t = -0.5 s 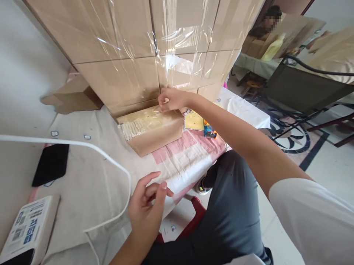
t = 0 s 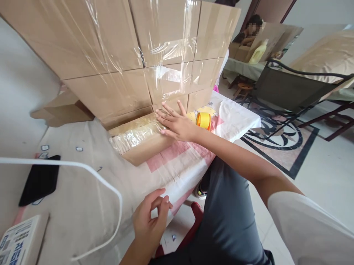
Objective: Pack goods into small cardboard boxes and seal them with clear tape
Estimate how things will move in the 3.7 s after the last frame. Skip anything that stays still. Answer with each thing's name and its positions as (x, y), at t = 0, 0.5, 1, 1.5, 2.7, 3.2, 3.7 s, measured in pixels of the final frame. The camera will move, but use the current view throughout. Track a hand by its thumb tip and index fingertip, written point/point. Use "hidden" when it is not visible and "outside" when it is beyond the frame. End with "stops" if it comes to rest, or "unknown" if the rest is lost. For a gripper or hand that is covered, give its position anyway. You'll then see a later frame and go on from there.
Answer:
small white and blue label sticker: hidden hidden (225, 110) (225, 110) (225, 110) (220, 116) (219, 115)
left hand: (166, 195)/(165, 191) (175, 186)/(177, 184) (175, 186)/(180, 182) (187, 197)/(193, 195) (194, 202)/(198, 205) stops
right hand: (159, 131)/(152, 121) (217, 116)/(215, 110) (222, 112)/(221, 112) (228, 113)/(226, 113) (220, 121)/(221, 121) (220, 115)/(222, 119) (216, 117)/(216, 112)

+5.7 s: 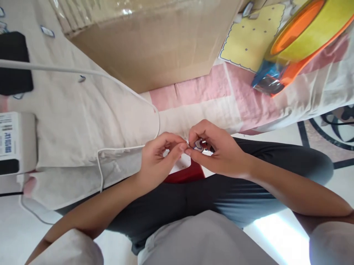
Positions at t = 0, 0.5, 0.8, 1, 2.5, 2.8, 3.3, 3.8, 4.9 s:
taped cardboard box: (147, 40) (147, 40) (147, 40) (147, 40) (147, 40) (147, 40) (147, 40) (147, 40) (142, 4)
small white and blue label sticker: (186, 146) (186, 138) (185, 139) (184, 144) (252, 10) (236, 8) (211, 35) (226, 15) (223, 29)
left hand: (185, 141)/(184, 142) (184, 138)/(190, 135) (184, 137)/(189, 131) (181, 142)/(185, 133) (174, 148)/(180, 151) (176, 142)/(184, 137) (147, 94)/(108, 52) (139, 98)/(107, 63) (127, 90)/(111, 77)

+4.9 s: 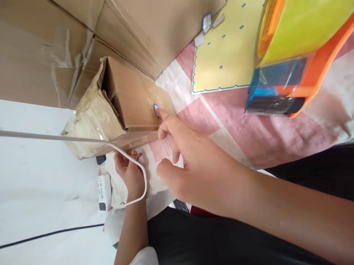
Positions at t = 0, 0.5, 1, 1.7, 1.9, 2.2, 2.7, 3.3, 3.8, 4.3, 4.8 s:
taped cardboard box: (119, 109) (114, 116) (107, 124) (107, 132) (106, 132) (105, 137) hidden hidden hidden hidden hidden
small white and blue label sticker: (157, 110) (150, 127) (143, 127) hidden hidden hidden hidden hidden hidden hidden hidden
left hand: (137, 152)/(127, 148) (135, 151)/(126, 151) (134, 153)/(119, 148) (137, 152)/(115, 150) (136, 155)/(113, 150) (135, 163)/(107, 154) (137, 166)/(127, 140) (136, 164)/(134, 144) (135, 161)/(139, 144) (136, 182)/(138, 170) (142, 195)/(141, 188)
right hand: (165, 158)/(158, 141) (158, 161)/(165, 156) (166, 165)/(163, 159) (155, 155)/(141, 116) (138, 155)/(108, 77) (138, 166)/(99, 58) unknown

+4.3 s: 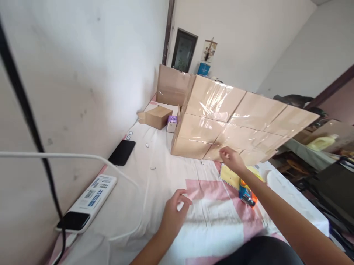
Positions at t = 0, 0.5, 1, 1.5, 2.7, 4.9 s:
cardboard box with flaps: (157, 116) (157, 116) (159, 115) (151, 108) (209, 178) (219, 165)
left hand: (187, 201)/(188, 194) (198, 211)/(198, 205) unknown
right hand: (223, 154)/(221, 154) (157, 144)/(156, 141) (145, 119)/(148, 112) (148, 119)/(145, 119) (206, 213)/(208, 200) (231, 186)/(227, 185)

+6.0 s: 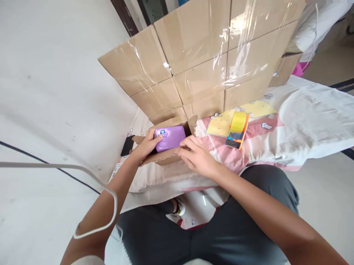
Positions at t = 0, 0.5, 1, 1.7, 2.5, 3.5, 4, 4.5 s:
orange and blue tape dispenser with yellow roll: (238, 129) (238, 129) (238, 129) (238, 129) (238, 129) (205, 142) (202, 146) (198, 151)
left hand: (161, 134)/(160, 132) (116, 143)/(116, 138) (136, 161)/(149, 140) (148, 154)/(147, 141) (171, 156)/(168, 147) (184, 168)/(185, 162) (193, 172)/(198, 177) (187, 169)/(194, 176)
right hand: (181, 152)/(176, 153) (201, 129)/(208, 113) (191, 133)/(183, 132) (188, 118)/(187, 110) (242, 118)/(256, 112) (201, 147)/(201, 138) unknown

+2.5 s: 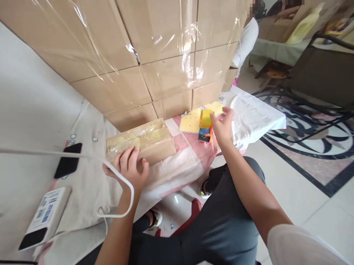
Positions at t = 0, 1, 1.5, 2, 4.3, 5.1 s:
orange and blue tape dispenser with yellow roll: (206, 124) (183, 138) (180, 144) (176, 149) stops
strip of clear tape: hidden hidden hidden (169, 169) (185, 185) (148, 138)
left hand: (146, 160)/(140, 150) (162, 171)/(163, 164) (175, 172)/(180, 176) (170, 171)/(177, 177) (187, 187)/(188, 183) (173, 186)/(169, 167)
right hand: (211, 114)/(220, 109) (181, 144)/(178, 136) unknown

